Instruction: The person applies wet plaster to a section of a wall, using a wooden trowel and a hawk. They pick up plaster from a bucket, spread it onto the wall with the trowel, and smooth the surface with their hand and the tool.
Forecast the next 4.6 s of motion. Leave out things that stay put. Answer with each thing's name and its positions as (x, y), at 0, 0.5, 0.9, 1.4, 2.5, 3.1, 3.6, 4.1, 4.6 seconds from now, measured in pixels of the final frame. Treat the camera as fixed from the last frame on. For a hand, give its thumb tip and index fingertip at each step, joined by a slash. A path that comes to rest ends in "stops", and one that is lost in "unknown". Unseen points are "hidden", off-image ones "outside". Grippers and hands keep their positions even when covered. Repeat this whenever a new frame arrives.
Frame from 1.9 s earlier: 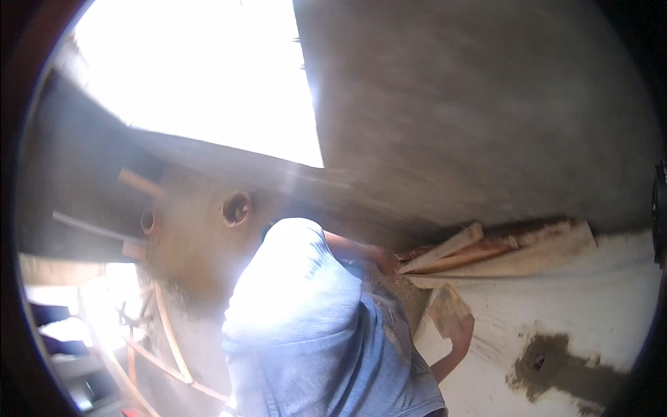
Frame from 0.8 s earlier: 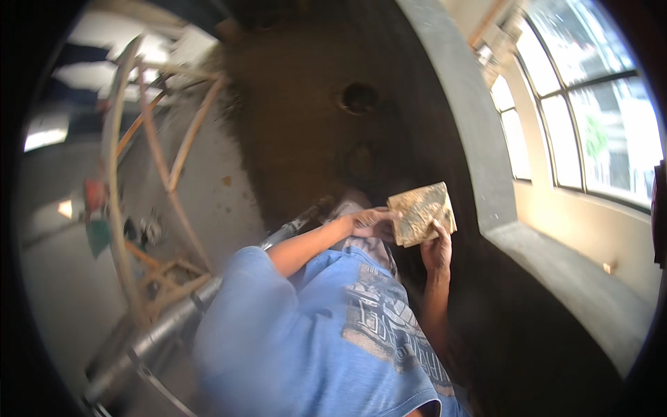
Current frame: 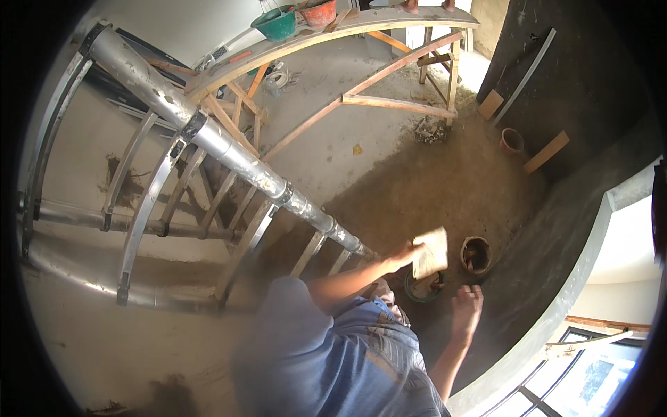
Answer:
square wooden hawk boards: (429, 253) (397, 242) (373, 298) (384, 291) (385, 297) (384, 297) (388, 293) (384, 290) (387, 279)
pointed steel trowel with wooden handle: (470, 262) (470, 262) (470, 262) (470, 262) (496, 240) (497, 239) (501, 239) (497, 245) (491, 256)
left hand: (426, 246)/(426, 247) (388, 232)/(387, 243) (372, 294)/(358, 297) (381, 292)/(379, 287) (382, 298)/(380, 293) (382, 297)/(379, 293) (386, 292)/(382, 288) (383, 291)/(376, 290) (386, 285)/(381, 283)
right hand: (472, 295)/(475, 286) (432, 295)/(431, 294) (384, 326)/(393, 325) (449, 281)/(455, 282) (483, 285)/(487, 287) (475, 266)/(483, 269) (477, 262)/(487, 264) (471, 263)/(476, 267) (467, 267)/(468, 273)

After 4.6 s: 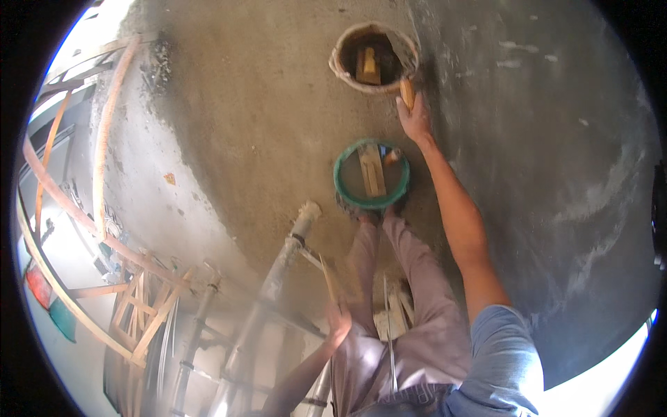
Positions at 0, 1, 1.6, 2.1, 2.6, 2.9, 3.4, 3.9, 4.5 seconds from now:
square wooden hawk boards: (336, 281) (335, 154) (332, 207) (373, 223) (371, 238) (355, 290) (379, 366) outside outside
rectangular wooden float: (372, 170) (372, 170) (372, 170) (370, 171) (374, 199) (379, 256) (385, 360) (338, 404) outside
pointed steel trowel with wooden handle: (404, 75) (423, 141) (419, 155) (398, 85) (395, 75) (395, 75) (395, 75) hidden hidden
left hand: (343, 296)/(339, 291) (348, 110)/(340, 101) (331, 167)/(325, 165) (376, 185)/(362, 189) (373, 201)/(373, 209) (369, 242)/(375, 255) (373, 356)/(377, 330) outside outside
right hand: (395, 98)/(408, 94) (429, 165)/(413, 165) (424, 171)/(413, 171) (397, 62)/(402, 62) (427, 197)/(437, 183) (432, 253)/(440, 233) (440, 270)/(435, 250) (375, 360)/(372, 348) outside

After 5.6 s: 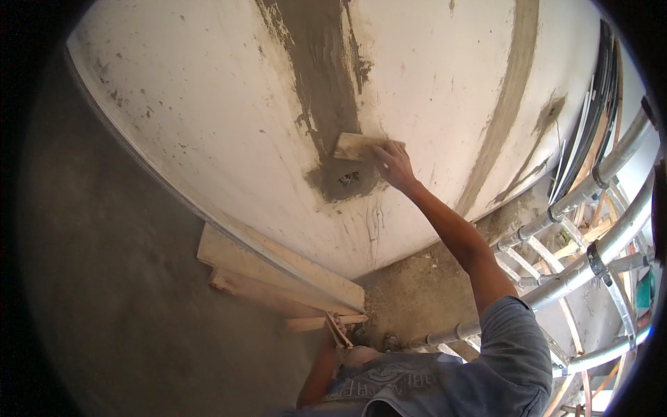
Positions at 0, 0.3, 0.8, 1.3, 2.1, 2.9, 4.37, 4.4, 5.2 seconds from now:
square wooden hawk boards: (338, 329) (337, 325) (346, 314) (355, 312) (348, 310) (348, 315) (340, 316) stops
rectangular wooden float: (367, 148) (335, 33) (340, 98) (352, 121) (325, 69) (329, 56) (339, 60) (335, 83) (341, 64)
left hand: (323, 316)/(332, 315) (322, 309)/(332, 308) (336, 296)/(344, 294) (344, 286)/(352, 288) (336, 286)/(344, 285) (337, 290)/(343, 295) (336, 302)/(336, 299) (335, 303)/(335, 299) (342, 299)/(339, 297)
right hand: (375, 157)/(370, 144) (337, 56)/(348, 38) (356, 106)/(365, 94) (381, 134)/(387, 124) (343, 81)/(345, 73) (338, 52)/(344, 46) (330, 84)/(335, 71) (330, 100)/(334, 85) (333, 69)/(339, 60)

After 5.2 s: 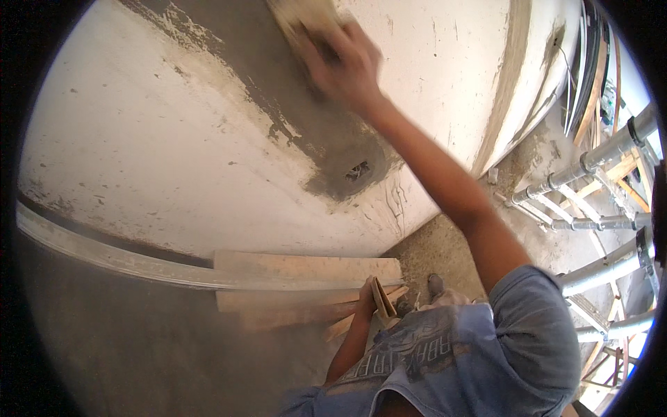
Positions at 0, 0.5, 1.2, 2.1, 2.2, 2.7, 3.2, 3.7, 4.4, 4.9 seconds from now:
square wooden hawk boards: (382, 299) (381, 302) (378, 301) (384, 294) (387, 294) (379, 299) (376, 305) (333, 206) (221, 154) (248, 177)
rectangular wooden float: (313, 31) (278, 11) (326, 14) outside outside (330, 32) (332, 64) (472, 74) (448, 156) (450, 155)
left hand: (380, 284)/(377, 282) (381, 288)/(374, 281) (377, 286)/(373, 278) (381, 269)/(379, 269) (382, 273)/(379, 271) (372, 278)/(370, 276) (371, 278)/(365, 273) (356, 139)/(316, 101) (290, 105)/(301, 53) (313, 136)/(322, 86)
right hand: (303, 42)/(308, 27) (267, 9)/outside (323, 24)/(324, 14) outside outside outside (327, 63)/(332, 56) (485, 65)/(486, 69) (457, 149)/(455, 145) (459, 148)/(458, 143)

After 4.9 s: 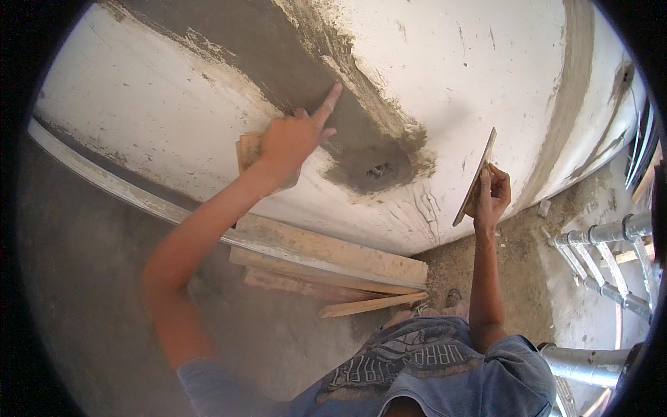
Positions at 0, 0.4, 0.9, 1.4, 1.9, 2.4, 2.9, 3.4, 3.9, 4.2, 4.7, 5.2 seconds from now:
square wooden hawk boards: (265, 163) (255, 167) (216, 145) (223, 134) (220, 137) (222, 136) (226, 135) (224, 134) (221, 135) (227, 129) (228, 131) (218, 144)
rectangular wooden float: (475, 176) (483, 180) (392, 103) (345, 53) (382, 99) (364, 77) (342, 54) (364, 61) (333, 8) (338, 46) (336, 34) (497, 142)
left hand: (331, 134)/(340, 90) (315, 141)/(322, 98) (173, 104)/(148, 107) (166, 106)/(160, 107) (163, 113)/(157, 113) (165, 111)/(163, 110) (164, 113)/(166, 114) (164, 113)/(170, 114) (161, 115)/(164, 115) (169, 109)/(164, 110) (167, 111)/(161, 110) (168, 112)/(168, 110)
right hand: (485, 171)/(488, 165) (493, 176)/(494, 170) (394, 118)/(399, 101) (343, 57)/(345, 45) (381, 106)/(383, 98) outside (340, 58)/(349, 58) (359, 56)/(371, 56) outside (332, 46)/(346, 47) (334, 33)/(346, 32) (509, 132)/(515, 140)

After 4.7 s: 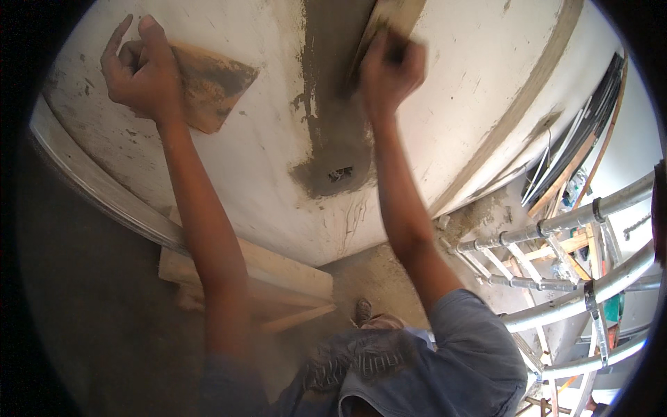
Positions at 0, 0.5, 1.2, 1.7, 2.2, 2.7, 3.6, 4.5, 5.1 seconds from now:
square wooden hawk boards: (208, 85) (182, 102) (247, 169) (223, 99) (235, 142) (261, 199) (219, 194) (300, 291) (337, 346)
rectangular wooden float: (384, 33) (464, 157) (409, 243) (412, 252) (416, 255) (418, 260) (407, 256) (401, 234) (396, 247)
left hand: (151, 19)/(134, 23) (147, 25)/(138, 29) (311, 143)/(338, 98) (306, 53)/(339, 3) (308, 104)/(336, 53) (311, 177)/(333, 139) (274, 160)/(297, 117) (294, 238)/(284, 240) (346, 333)/(338, 339)
right hand: (384, 31)/(392, 35) (477, 151)/(475, 156) (411, 242)/(412, 239) (417, 247)/(417, 244) (421, 249)/(420, 247) (422, 256)/(422, 253) (411, 251)/(411, 248) (412, 237)/(400, 231) (409, 244)/(394, 240)

